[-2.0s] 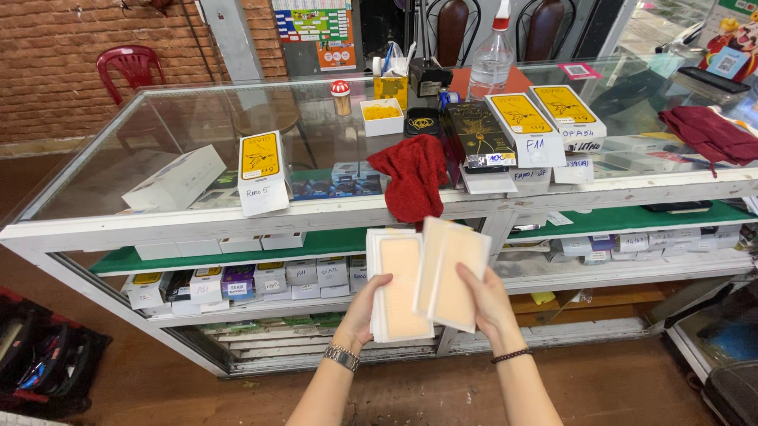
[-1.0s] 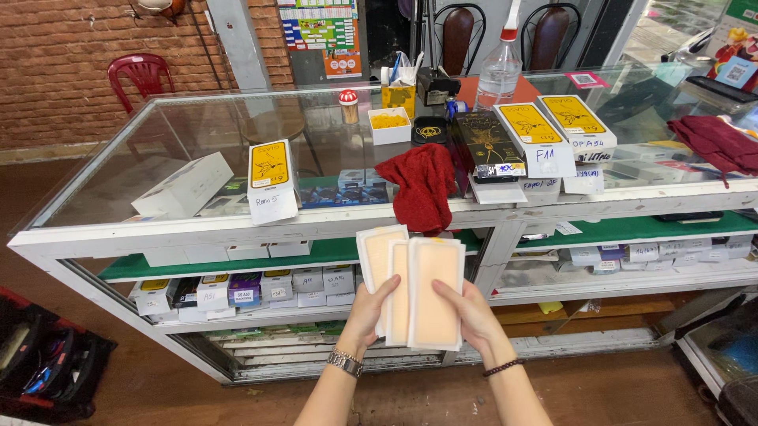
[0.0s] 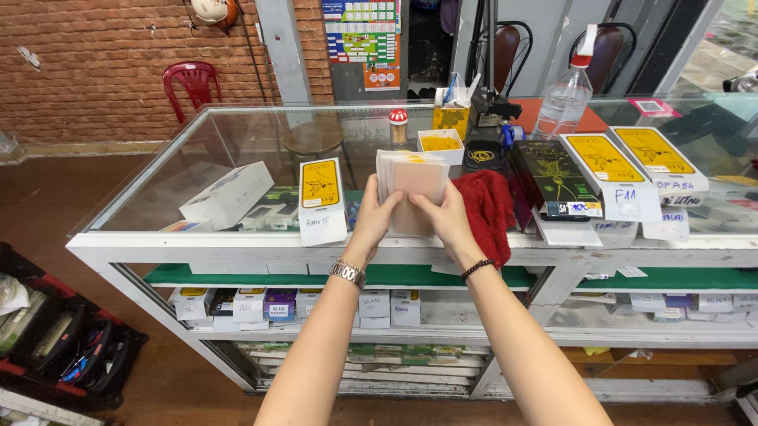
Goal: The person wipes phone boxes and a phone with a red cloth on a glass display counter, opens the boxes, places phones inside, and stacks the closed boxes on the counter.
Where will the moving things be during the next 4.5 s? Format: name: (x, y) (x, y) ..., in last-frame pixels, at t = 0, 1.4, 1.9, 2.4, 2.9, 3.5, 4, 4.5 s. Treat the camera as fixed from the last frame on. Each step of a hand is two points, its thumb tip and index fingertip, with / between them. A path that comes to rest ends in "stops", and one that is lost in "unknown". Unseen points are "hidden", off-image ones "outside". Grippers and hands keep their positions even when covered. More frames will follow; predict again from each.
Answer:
stack of peach screen protectors in white sleeves: (411, 189) (412, 267) (419, 277) (414, 240) hidden hidden hidden hidden
white and yellow box labelled Reno 5: (321, 198) (347, 200) (388, 211) (397, 212) (450, 268) (458, 351) (417, 308) (409, 309)
left hand: (401, 194)/(394, 179) (359, 219)/(358, 209) (397, 229)/(393, 225) (400, 224)/(395, 224) (435, 298)/(420, 259) (433, 340)/(418, 328) (413, 329)/(409, 305) (412, 322)/(406, 317)
right hand: (413, 196)/(420, 177) (416, 288)/(428, 254) (430, 289)/(437, 251) (419, 252)/(422, 235) (482, 269)/(464, 261) (483, 348)/(471, 347) (426, 294)/(432, 288) (414, 297)/(419, 292)

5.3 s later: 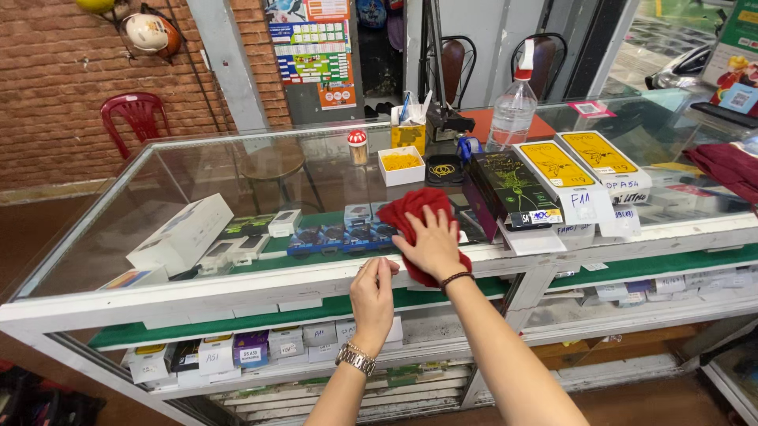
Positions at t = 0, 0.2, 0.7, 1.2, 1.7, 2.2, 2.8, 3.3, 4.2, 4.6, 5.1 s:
red cleaning cloth: (417, 225) (391, 239) (541, 329) (550, 335) (440, 292) (398, 287) (454, 327) (525, 316) (479, 265) (455, 267) (430, 240)
black and gold box with blue handwritten label: (513, 187) (513, 187) (516, 189) (482, 186) (469, 251) (445, 365) (435, 264) (521, 223) stops
black and gold box with white label: hidden hidden hidden (495, 191) (495, 191) (495, 191) (495, 191) (495, 191) (422, 215) (411, 228) (424, 282)
left hand: (384, 260)/(393, 269) (380, 247)/(389, 246) (490, 192)/(475, 204) (449, 188)/(446, 196) (401, 293)/(394, 276) (399, 315)/(384, 286) (381, 263)/(371, 249) (467, 200)/(446, 199) (406, 220)/(417, 223) (401, 240)/(402, 245) (402, 275)/(402, 275)
right hand: (393, 241)/(406, 211) (390, 266)/(391, 250) (554, 297)/(539, 299) (559, 295)/(535, 294) (418, 308)/(418, 276) (393, 276)/(389, 251) (428, 295)/(422, 280) (502, 285)/(493, 283) (470, 252)/(490, 232) (441, 246)/(444, 222) (418, 224)/(421, 206)

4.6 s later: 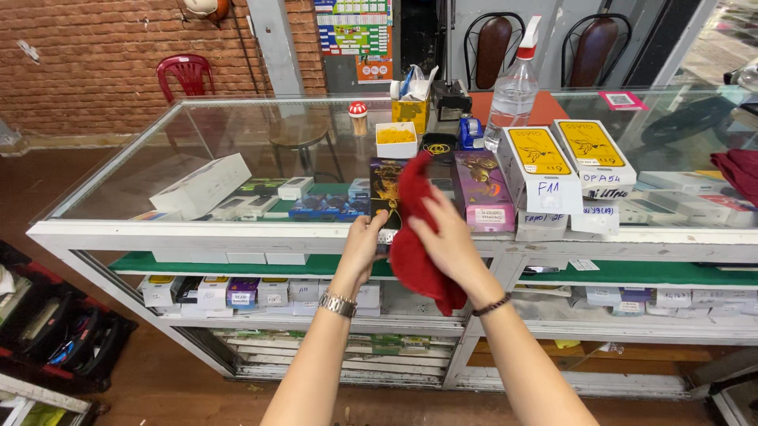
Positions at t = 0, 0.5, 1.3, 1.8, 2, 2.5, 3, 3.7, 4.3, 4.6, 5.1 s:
red cleaning cloth: (418, 243) (408, 216) (502, 306) (502, 300) (494, 302) (476, 284) (466, 295) (398, 335) (456, 317) (452, 331) (429, 302)
black and gold box with white label: (388, 201) (387, 254) (397, 191) stops
purple box: (483, 189) (483, 189) (483, 190) (474, 225) (473, 235) (465, 309) (440, 334) (395, 291) (415, 346) (406, 343) (396, 332)
left hand: (382, 213)/(385, 219) (373, 245)/(377, 246) (477, 209)/(454, 224) (461, 248)/(453, 263) (467, 268)/(441, 257) (449, 275)/(448, 256) (428, 305)/(416, 291) (379, 300)/(395, 295) (396, 325)/(419, 333) (396, 312)/(418, 326) (393, 345)/(383, 314)
right hand: (415, 222)/(424, 200) (402, 200)/(410, 183) (508, 283)/(507, 271) (531, 252)/(508, 249) (499, 254)/(495, 244) (495, 301)/(496, 277) (469, 274)/(474, 260) (423, 363)/(404, 340) (457, 294)/(457, 280) (451, 295)/(452, 281) (429, 305)/(434, 287)

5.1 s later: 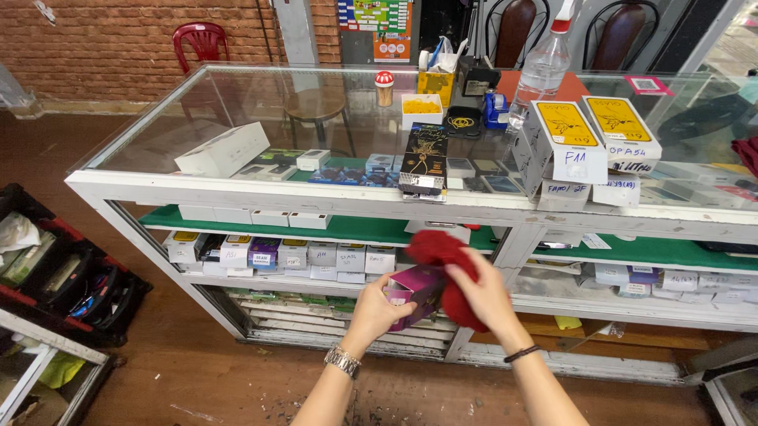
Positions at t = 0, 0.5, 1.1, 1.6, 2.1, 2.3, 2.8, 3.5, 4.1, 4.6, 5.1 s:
red cleaning cloth: (448, 270) (479, 263) (477, 177) (477, 177) (477, 177) (477, 177) (477, 177) (479, 173) (422, 219) (411, 230) (404, 270)
black and gold box with white label: (424, 156) (424, 156) (424, 156) (424, 156) (424, 156) (424, 156) (424, 156) (397, 169) (400, 185) (397, 285) (386, 279)
purple box: (416, 295) (399, 288) (400, 288) (419, 283) (408, 273) (409, 270) (413, 259) stops
left hand: (412, 307)/(403, 278) (376, 280)/(372, 269) (393, 290)/(378, 297) (409, 304)/(394, 291) (409, 302)/(410, 279) (414, 295)/(413, 272) (402, 204)/(397, 201) (376, 172)/(386, 175) (388, 210)/(395, 204) (398, 266)/(398, 248) (382, 279)/(390, 268)
right hand: (448, 272)/(453, 256) (481, 238)/(488, 226) (444, 291)/(439, 295) (430, 285)/(432, 284) (417, 272)/(416, 263) (416, 271)/(419, 259) (431, 259)/(422, 260) (462, 197)/(474, 170) (405, 223)/(416, 196) (408, 227)/(425, 202) (411, 260)/(429, 239)

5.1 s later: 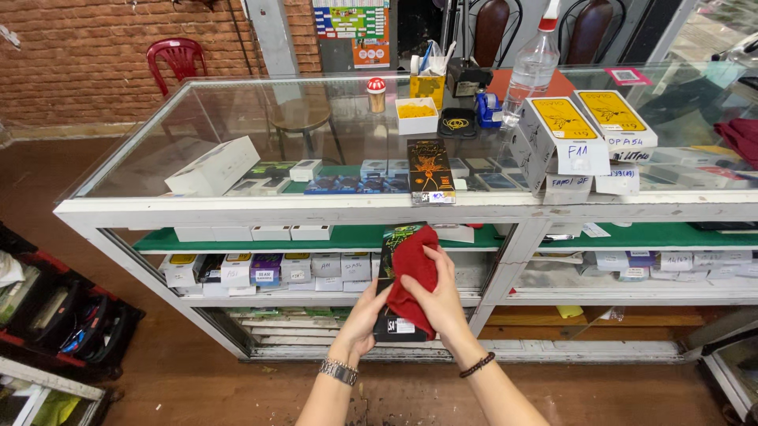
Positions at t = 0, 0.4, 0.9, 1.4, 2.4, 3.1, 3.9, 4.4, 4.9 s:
red cleaning cloth: (413, 275) (451, 260) (501, 199) (487, 171) (487, 171) (487, 171) (487, 171) (477, 166) (432, 248)
black and gold box with blue handwritten label: (430, 170) (430, 170) (430, 170) (430, 170) (430, 170) (430, 170) (410, 236) (408, 292) (441, 320)
black and gold box with white label: (397, 285) (415, 298) (434, 308) (417, 302) (414, 273) (416, 267) stops
left hand: (392, 285)/(398, 273) (425, 320)/(420, 301) (422, 332)/(426, 301) (417, 313)/(413, 307) (408, 304)/(396, 271) (442, 209)/(423, 177) (375, 226)/(387, 222) (367, 265)/(397, 265) (408, 268)/(435, 275)
right hand: (419, 264)/(435, 241) (434, 265)/(449, 248) (506, 193)/(518, 177) (478, 263)/(473, 269) (414, 272)/(424, 256) (440, 247)/(430, 245) (435, 239)/(423, 242) (454, 190)/(470, 176) (428, 281)/(428, 255)

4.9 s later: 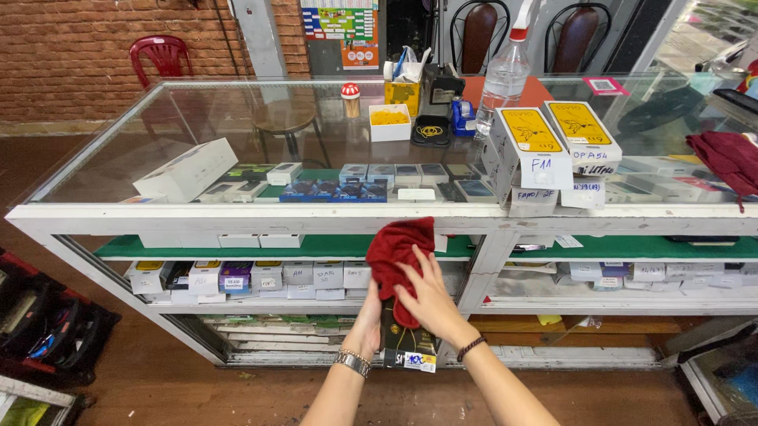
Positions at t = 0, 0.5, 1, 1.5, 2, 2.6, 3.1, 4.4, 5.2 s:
red cleaning cloth: (400, 258) (407, 306) (395, 274) (422, 212) (420, 196) stops
black and gold box with blue handwritten label: (409, 331) (372, 290) (416, 332) (395, 327) (380, 305) (406, 302) (395, 283) (400, 274) hidden
white and yellow box labelled F11: (533, 146) (533, 146) (533, 146) (533, 146) (533, 146) (533, 146) (533, 146) (533, 146) (498, 155)
left hand: (380, 276)/(409, 283) (365, 271)/(370, 271) (372, 264)/(395, 267) (396, 301)/(405, 294) (367, 296)/(372, 290) (382, 315)/(376, 305) (380, 297)/(383, 276) (490, 186)/(485, 181) (459, 175)/(469, 149)
right hand: (397, 291)/(398, 265) (406, 303)/(404, 283) (384, 291)/(396, 259) (433, 200)/(429, 182) (428, 210)/(431, 206) (418, 318)/(425, 309) (405, 282)/(406, 271) (535, 228)/(530, 223) (531, 190)/(518, 182)

